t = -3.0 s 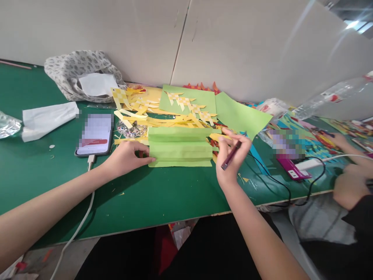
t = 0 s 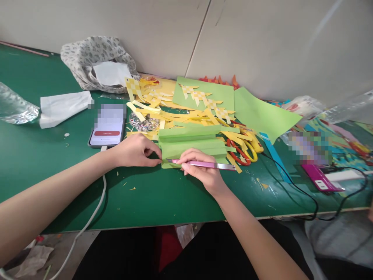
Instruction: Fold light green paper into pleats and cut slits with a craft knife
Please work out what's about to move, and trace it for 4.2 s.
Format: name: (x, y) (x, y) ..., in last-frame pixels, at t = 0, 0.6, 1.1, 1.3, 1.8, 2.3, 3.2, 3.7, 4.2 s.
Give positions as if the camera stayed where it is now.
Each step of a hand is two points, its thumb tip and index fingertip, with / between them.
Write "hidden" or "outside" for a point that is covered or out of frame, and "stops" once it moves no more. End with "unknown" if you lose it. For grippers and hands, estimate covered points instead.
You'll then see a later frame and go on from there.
pink craft knife: (201, 164) (204, 155) (201, 158) (200, 158) (197, 158) stops
right hand: (182, 164)/(179, 164) (208, 138)/(188, 151) (176, 159)/(181, 157) (174, 159)/(181, 161) (170, 160)/(175, 162) stops

